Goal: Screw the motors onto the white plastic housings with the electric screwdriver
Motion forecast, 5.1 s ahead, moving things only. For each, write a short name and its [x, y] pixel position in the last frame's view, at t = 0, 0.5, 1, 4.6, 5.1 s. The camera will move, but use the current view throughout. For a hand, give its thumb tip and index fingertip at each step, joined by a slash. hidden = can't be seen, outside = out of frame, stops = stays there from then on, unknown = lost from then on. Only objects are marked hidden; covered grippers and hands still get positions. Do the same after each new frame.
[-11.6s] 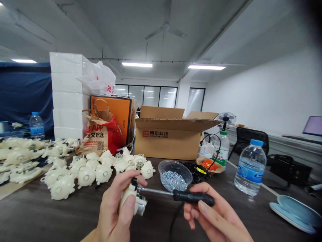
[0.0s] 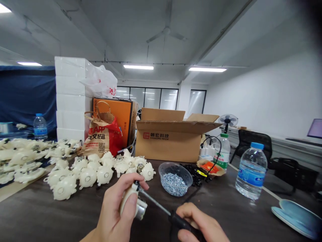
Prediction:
white plastic housing with motor: [132, 203] [134, 210] [132, 213] hidden hidden
left hand: [136, 190]/[145, 182] [137, 198]/[146, 187] [140, 209]/[153, 190] unknown

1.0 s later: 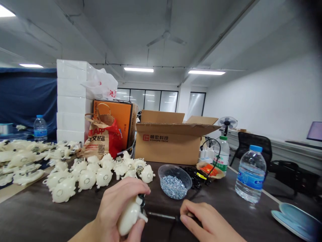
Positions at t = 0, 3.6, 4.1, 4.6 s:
white plastic housing with motor: [104, 177] [104, 177] [104, 177] [112, 176]

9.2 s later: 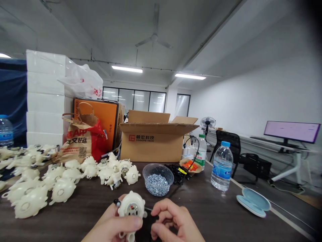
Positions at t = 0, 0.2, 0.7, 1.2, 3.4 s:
white plastic housing with motor: [132, 211] [134, 213] [138, 220] [135, 224] [133, 236]
left hand: [140, 216]/[137, 207] [143, 218]/[137, 206] [143, 225]/[140, 204] [145, 219]/[141, 215] outside/[136, 221]
right hand: [153, 229]/[152, 220] [152, 227]/[150, 222] [156, 216]/[154, 213] [149, 219]/[152, 212] unknown

